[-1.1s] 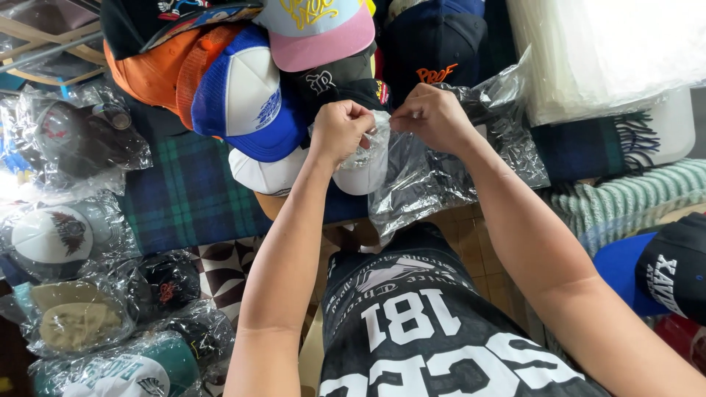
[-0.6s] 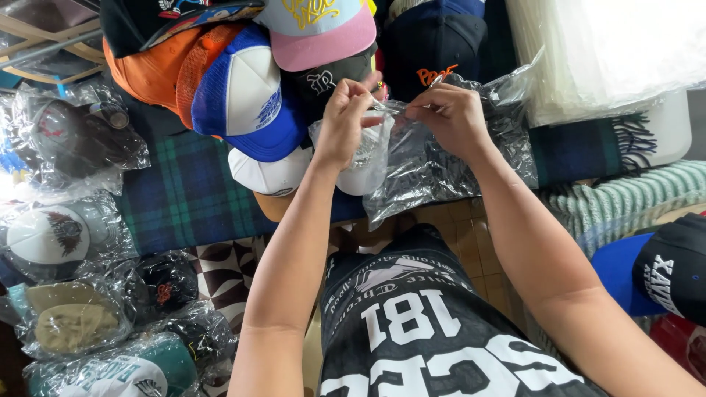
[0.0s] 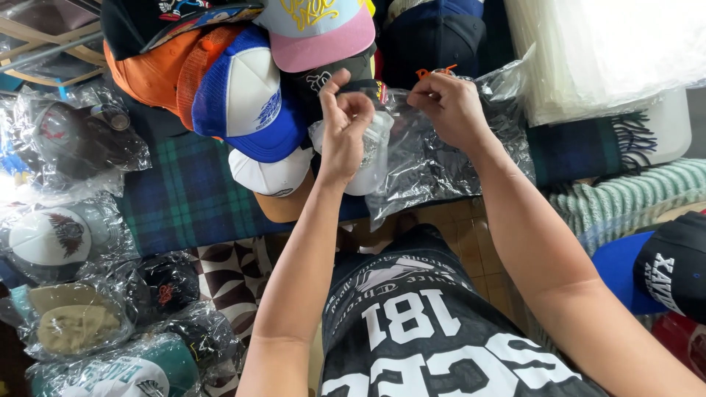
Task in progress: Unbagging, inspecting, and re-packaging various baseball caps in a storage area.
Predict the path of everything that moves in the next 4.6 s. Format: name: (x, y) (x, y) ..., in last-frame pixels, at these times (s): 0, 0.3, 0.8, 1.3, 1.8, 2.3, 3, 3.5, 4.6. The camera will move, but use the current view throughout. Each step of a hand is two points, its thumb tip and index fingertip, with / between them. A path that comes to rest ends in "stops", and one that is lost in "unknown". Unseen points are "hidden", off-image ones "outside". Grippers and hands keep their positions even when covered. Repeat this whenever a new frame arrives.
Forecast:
clear plastic bag: (447, 143) (440, 144) (436, 144) (414, 147) (410, 143) (396, 138) (395, 142) (408, 143) (444, 191)
black cap with orange shield logo: (459, 146) (459, 146) (459, 146) (459, 146) (459, 146) (459, 146) (459, 146) (462, 148) (457, 241)
left hand: (365, 106)/(343, 81) (378, 117)/(382, 111) (348, 123)/(341, 106) (358, 153)/(357, 163) (341, 158)/(347, 162) (313, 167)/(320, 173) (345, 199)/(352, 204) (390, 210)/(373, 166) (365, 197)/(376, 203)
right hand: (409, 96)/(410, 94) (409, 93)/(411, 93) (418, 80)/(419, 82) (406, 74)/(414, 74) (435, 81)/(458, 37) (453, 130)/(479, 97) (451, 128)/(492, 97) (464, 144)/(502, 129) (493, 157)/(496, 163)

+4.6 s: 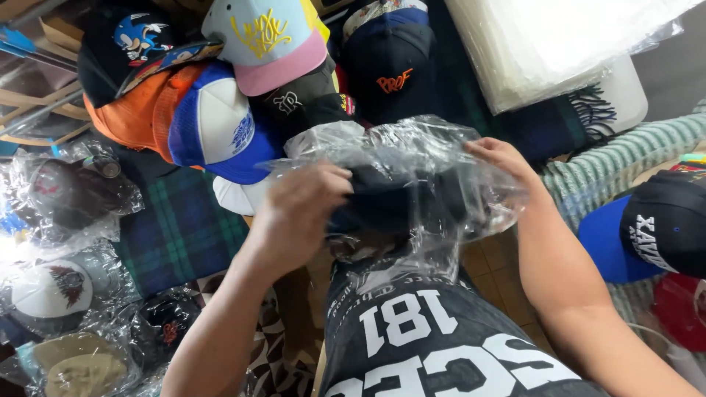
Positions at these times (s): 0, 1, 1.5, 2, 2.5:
clear plastic bag: (425, 187) (438, 202) (464, 156) (404, 125) (394, 130)
black cap with orange shield logo: (388, 198) outside outside stops
left hand: (330, 191)/(341, 196) outside (416, 142)/(421, 130) (359, 122)/(351, 113) (323, 130)/(320, 124)
right hand: (464, 147)/(469, 153) (533, 193)/(544, 198) (524, 118)/(546, 94) (482, 132)/(465, 120) (467, 150)/(457, 128)

